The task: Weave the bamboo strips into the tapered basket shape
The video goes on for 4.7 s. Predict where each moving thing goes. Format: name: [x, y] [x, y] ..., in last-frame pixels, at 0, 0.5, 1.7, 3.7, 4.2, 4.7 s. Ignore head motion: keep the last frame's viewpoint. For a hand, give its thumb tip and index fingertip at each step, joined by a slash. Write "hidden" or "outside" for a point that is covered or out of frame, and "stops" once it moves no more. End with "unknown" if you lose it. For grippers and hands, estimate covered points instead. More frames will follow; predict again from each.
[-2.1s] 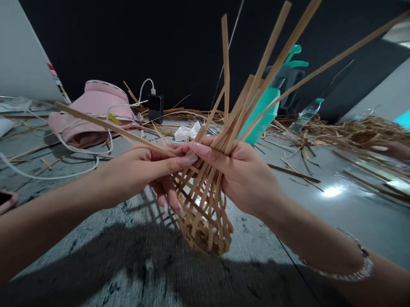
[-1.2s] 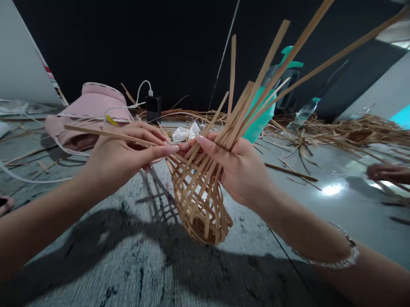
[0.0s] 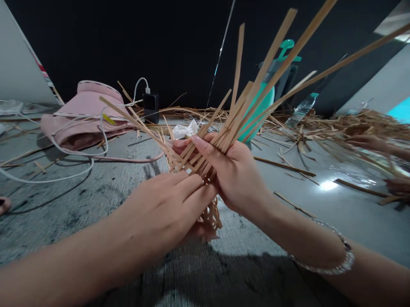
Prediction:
partly woven bamboo basket: [201, 177] [195, 180] [192, 184] [195, 196] [198, 196] [199, 195]
left hand: [215, 212]/[207, 203] [204, 218]/[204, 215] [173, 142]/[169, 128] unknown
right hand: [192, 134]/[181, 145] [190, 137]/[177, 148] [184, 142]/[179, 151] [174, 151]/[175, 168] [177, 148]/[176, 164] [181, 145]/[176, 163]

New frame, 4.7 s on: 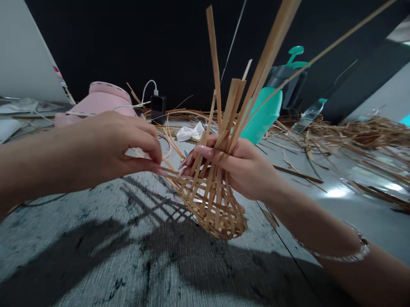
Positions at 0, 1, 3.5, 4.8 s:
partly woven bamboo basket: [211, 194] [222, 194] [230, 193] [230, 192]
right hand: [196, 147]/[191, 163] [197, 149]/[200, 157] [199, 155]/[199, 166] [200, 153]/[201, 159]

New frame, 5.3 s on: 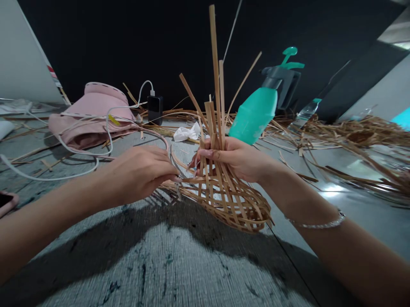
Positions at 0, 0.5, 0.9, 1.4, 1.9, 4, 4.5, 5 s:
partly woven bamboo basket: [227, 191] [226, 191] [214, 196] [212, 195] [211, 194] [196, 214] [193, 221] [176, 226]
left hand: [178, 174]/[174, 180] [178, 174]/[178, 172] [184, 161]/[178, 162] [177, 172]/[178, 180] [175, 178]/[174, 188] [190, 189]/[193, 202] [190, 195]/[207, 219] unknown
right hand: [197, 153]/[198, 160] [199, 146]/[199, 152] [192, 143]/[191, 155] [192, 142]/[193, 155] [188, 144]/[188, 159] [175, 159]/[160, 150] [165, 161]/[138, 151] [178, 167]/[202, 192]

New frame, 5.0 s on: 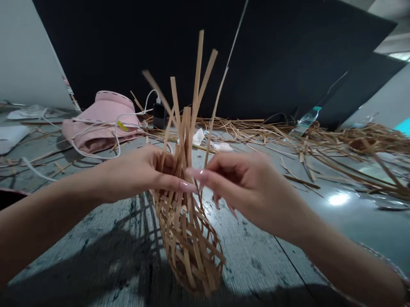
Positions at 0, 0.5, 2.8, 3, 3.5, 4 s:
partly woven bamboo basket: [186, 223] [184, 215] [171, 192] [175, 208] [164, 219] [163, 214]
right hand: [188, 174]/[207, 195] [171, 195]/[204, 204] [186, 189]/[189, 194] [197, 184]/[201, 196] [198, 227]/[193, 225] [186, 215]/[182, 222]

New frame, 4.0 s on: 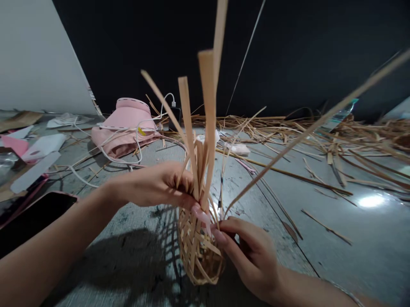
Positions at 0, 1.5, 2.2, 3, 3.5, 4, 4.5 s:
partly woven bamboo basket: [199, 232] [208, 232] [203, 214] [206, 221] [205, 223] stops
left hand: [199, 210]/[208, 229] [220, 197]/[211, 202] [214, 186]/[210, 194] [213, 197]/[215, 195] [216, 196]/[221, 191] [221, 195]/[221, 193] [220, 197]/[221, 193]
right hand: [217, 232]/[212, 237] [223, 207]/[222, 222] [219, 190]/[219, 195] [219, 191]/[222, 192] [212, 189]/[220, 188] [208, 197]/[223, 193] [208, 192]/[219, 193]

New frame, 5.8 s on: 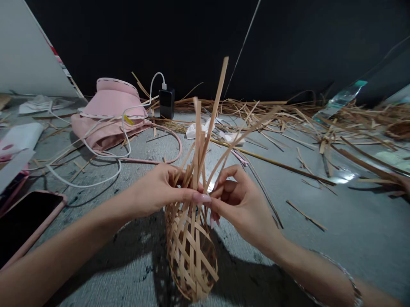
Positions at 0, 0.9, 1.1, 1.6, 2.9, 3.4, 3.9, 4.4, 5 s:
left hand: [205, 201]/[203, 198] [204, 199]/[206, 199] [204, 200]/[206, 197] [206, 198]/[206, 196] [202, 200]/[199, 201] [202, 199]/[199, 201] [202, 198]/[197, 202] [197, 201]/[196, 203] [196, 196]/[191, 194]
right hand: [197, 199]/[214, 188] [193, 206]/[201, 210] [192, 206]/[201, 209] [191, 207]/[201, 209] [189, 205]/[201, 208] [189, 204]/[201, 209] [189, 204]/[201, 207] [189, 209]/[201, 207] [192, 203]/[196, 203]

